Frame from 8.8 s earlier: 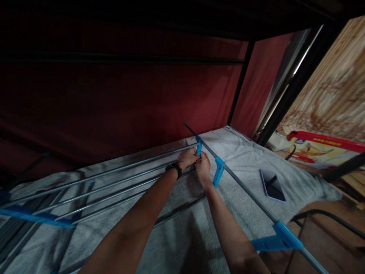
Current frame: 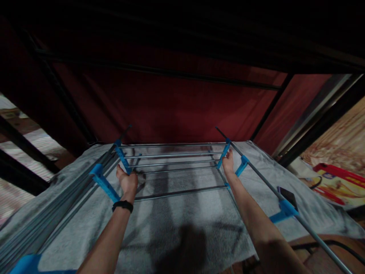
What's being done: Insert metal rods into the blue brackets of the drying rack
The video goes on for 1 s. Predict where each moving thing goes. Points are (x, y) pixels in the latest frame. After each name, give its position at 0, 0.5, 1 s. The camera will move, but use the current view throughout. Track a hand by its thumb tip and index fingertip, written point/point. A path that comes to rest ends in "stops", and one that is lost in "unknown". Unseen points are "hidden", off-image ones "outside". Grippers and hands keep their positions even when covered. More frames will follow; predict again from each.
left hand: (134, 172)/(120, 165) (151, 209)/(153, 194) (153, 235)/(161, 219)
right hand: (223, 158)/(228, 148) (201, 209)/(196, 196) (198, 225)/(192, 213)

